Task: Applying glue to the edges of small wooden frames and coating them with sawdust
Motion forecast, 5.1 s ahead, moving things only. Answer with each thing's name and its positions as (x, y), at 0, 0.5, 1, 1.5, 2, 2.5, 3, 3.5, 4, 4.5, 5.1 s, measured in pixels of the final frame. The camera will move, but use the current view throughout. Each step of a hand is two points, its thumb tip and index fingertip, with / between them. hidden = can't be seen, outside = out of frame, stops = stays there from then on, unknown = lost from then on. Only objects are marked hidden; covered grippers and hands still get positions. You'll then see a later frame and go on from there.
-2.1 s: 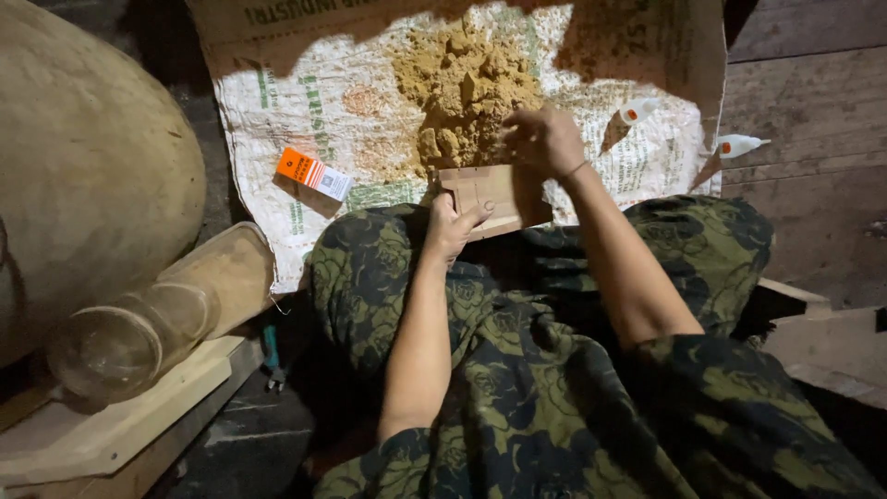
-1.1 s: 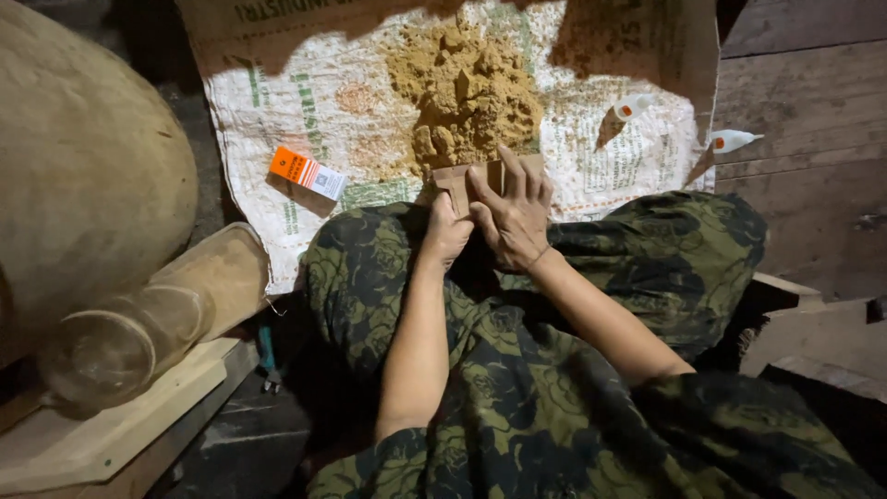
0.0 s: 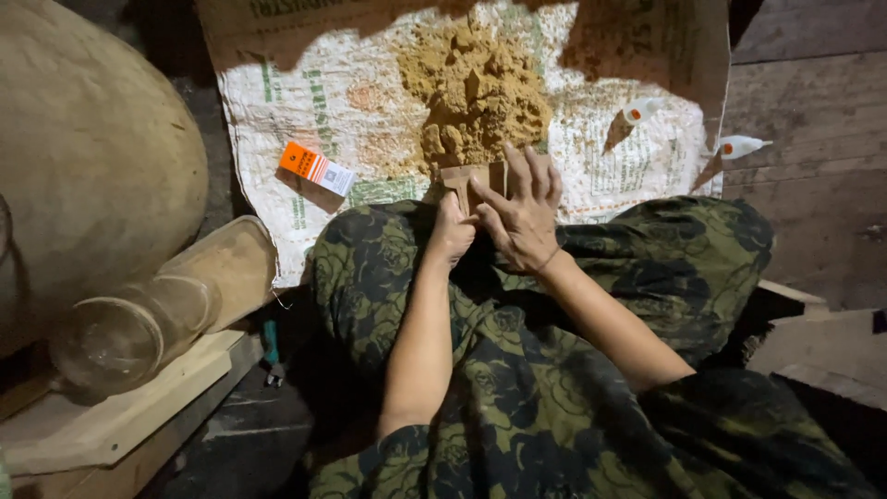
left hand: (480, 213)/(470, 206) (488, 213)/(476, 203) (497, 212)/(482, 196) (503, 202)/(482, 192) (503, 208)/(488, 199) (472, 221)/(466, 214) (475, 225)/(469, 215) (481, 219)/(473, 208) (488, 216)/(476, 205) (493, 216)/(480, 205) (490, 208)/(475, 201)
right hand: (476, 204)/(472, 177) (490, 196)/(486, 167) (492, 197)/(493, 172) (480, 172)/(479, 147) (519, 113)/(517, 109) (472, 167)/(479, 173) (460, 211)/(448, 188) (470, 201)/(458, 170) (454, 203)/(438, 172) (481, 161)/(479, 165) (523, 126)/(526, 127)

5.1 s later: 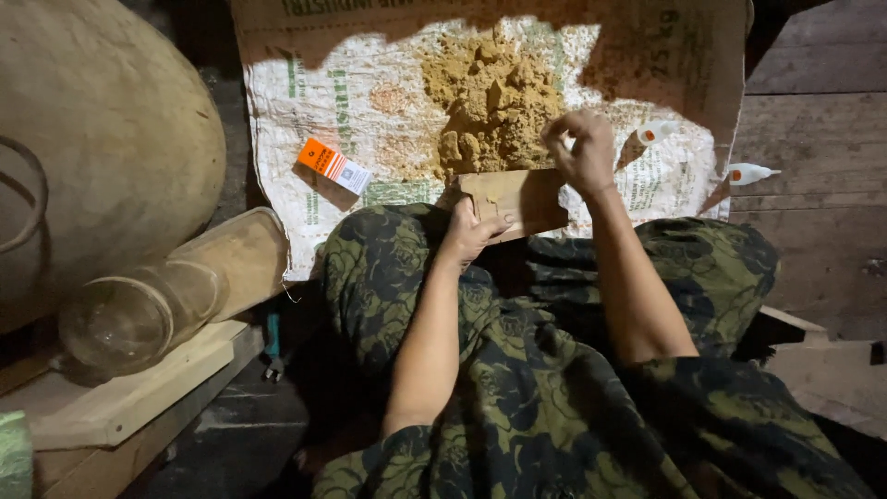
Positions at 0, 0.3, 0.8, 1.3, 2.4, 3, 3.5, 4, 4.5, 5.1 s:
left hand: (507, 217)/(491, 208) (493, 223)/(481, 217) (488, 224)/(479, 215) (511, 215)/(493, 206) stops
right hand: (544, 140)/(547, 140) (497, 185)/(498, 178) (498, 169)/(500, 159) (543, 127)/(545, 123) (515, 166)/(523, 157) (559, 169)/(564, 156) (531, 170)/(535, 156) (554, 139)/(556, 137) (517, 176)/(519, 172) (510, 165)/(510, 152)

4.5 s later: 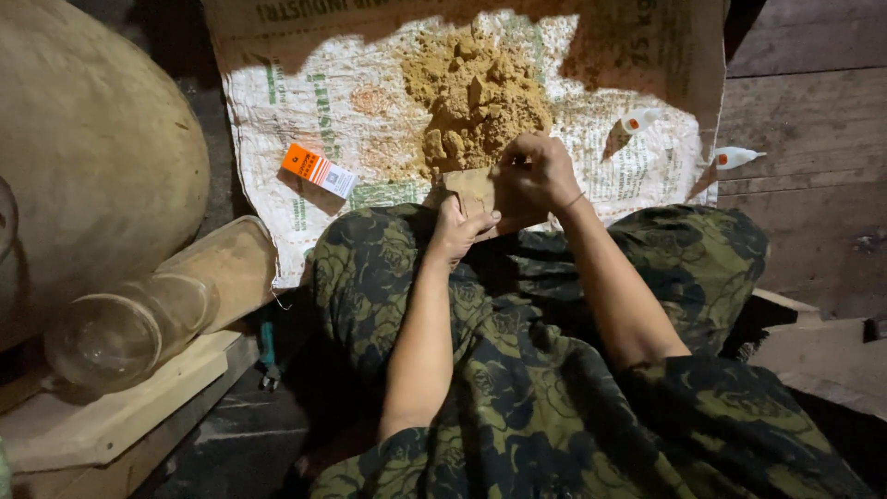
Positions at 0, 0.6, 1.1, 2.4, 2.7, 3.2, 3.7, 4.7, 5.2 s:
left hand: (505, 214)/(488, 205) (501, 214)/(485, 205) (487, 219)/(472, 215) (473, 228)/(474, 216) (475, 227)/(474, 217) (470, 227)/(467, 218) (477, 227)/(470, 219) (496, 212)/(484, 207) (503, 218)/(486, 213)
right hand: (500, 172)/(501, 168) (492, 161)/(491, 148) (533, 133)/(538, 132) (476, 201)/(469, 186) (476, 207)/(468, 190) (470, 208)/(461, 184) (462, 205)/(448, 184) (521, 129)/(519, 129) (490, 178)/(490, 172)

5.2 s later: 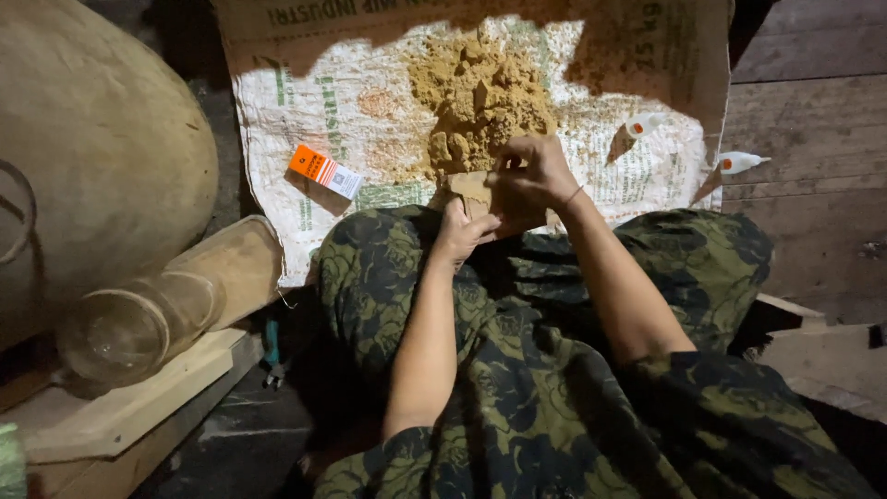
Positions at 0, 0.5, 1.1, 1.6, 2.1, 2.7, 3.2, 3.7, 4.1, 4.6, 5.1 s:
left hand: (507, 218)/(490, 213) (493, 219)/(481, 210) (497, 214)/(484, 205) (481, 220)/(472, 214) (482, 220)/(475, 214) (499, 215)/(485, 203) (489, 216)/(483, 210) (489, 218)/(483, 211) (498, 211)/(478, 201) (486, 211)/(469, 200) (489, 214)/(472, 201)
right hand: (494, 178)/(494, 172) (487, 165)/(488, 158) (529, 128)/(528, 127) (481, 172)/(482, 169) (478, 165)/(481, 157) (524, 129)/(530, 128) (472, 176)/(473, 171) (452, 173)/(461, 162) (629, 146)/(644, 141) (632, 123)/(657, 106) (641, 123)/(643, 116)

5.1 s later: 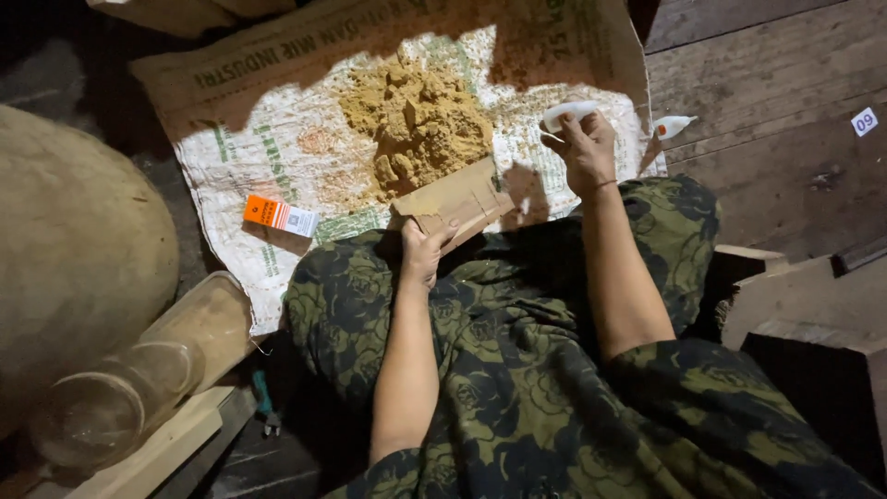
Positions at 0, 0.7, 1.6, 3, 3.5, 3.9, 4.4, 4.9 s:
small white glue bottle: (568, 115) (586, 95) (454, 220) (407, 228) (406, 228) (407, 229) (406, 228) (413, 226)
left hand: (444, 226)/(426, 217) (455, 222)/(430, 218) (370, 210)/(397, 214) (405, 216)/(405, 197) (407, 213)/(419, 198) (409, 211)/(412, 198) (407, 212)/(416, 200) (398, 217)/(399, 211)
right hand: (564, 112)/(565, 106) (581, 99)/(583, 78) (457, 231)/(456, 212) (411, 232)/(411, 223) (411, 233)/(408, 224) (415, 234)/(410, 225) (416, 233)/(409, 224) (423, 233)/(419, 222)

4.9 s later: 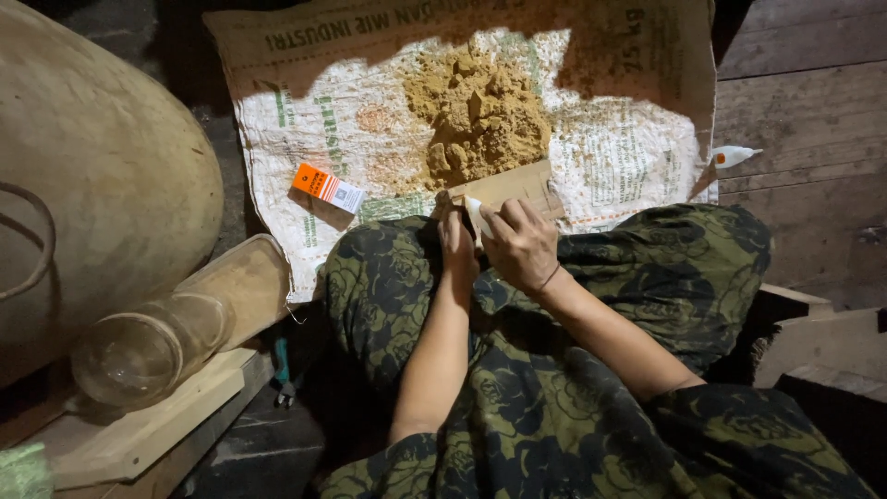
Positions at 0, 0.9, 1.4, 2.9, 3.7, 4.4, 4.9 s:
small white glue bottle: (480, 216) (484, 214) (499, 209) (529, 198) (545, 194) (569, 192) (501, 209)
left hand: (449, 206)/(447, 201) (463, 200)/(482, 205) (462, 199)/(477, 204) (455, 211)/(456, 198) (457, 207)/(460, 199) (456, 207)/(455, 198) (455, 209)/(469, 211)
right hand: (482, 225)/(481, 213) (484, 221)/(486, 210) (505, 216)/(501, 205) (533, 204)/(532, 195) (549, 201)/(548, 189) (569, 193)/(573, 183) (503, 213)/(507, 206)

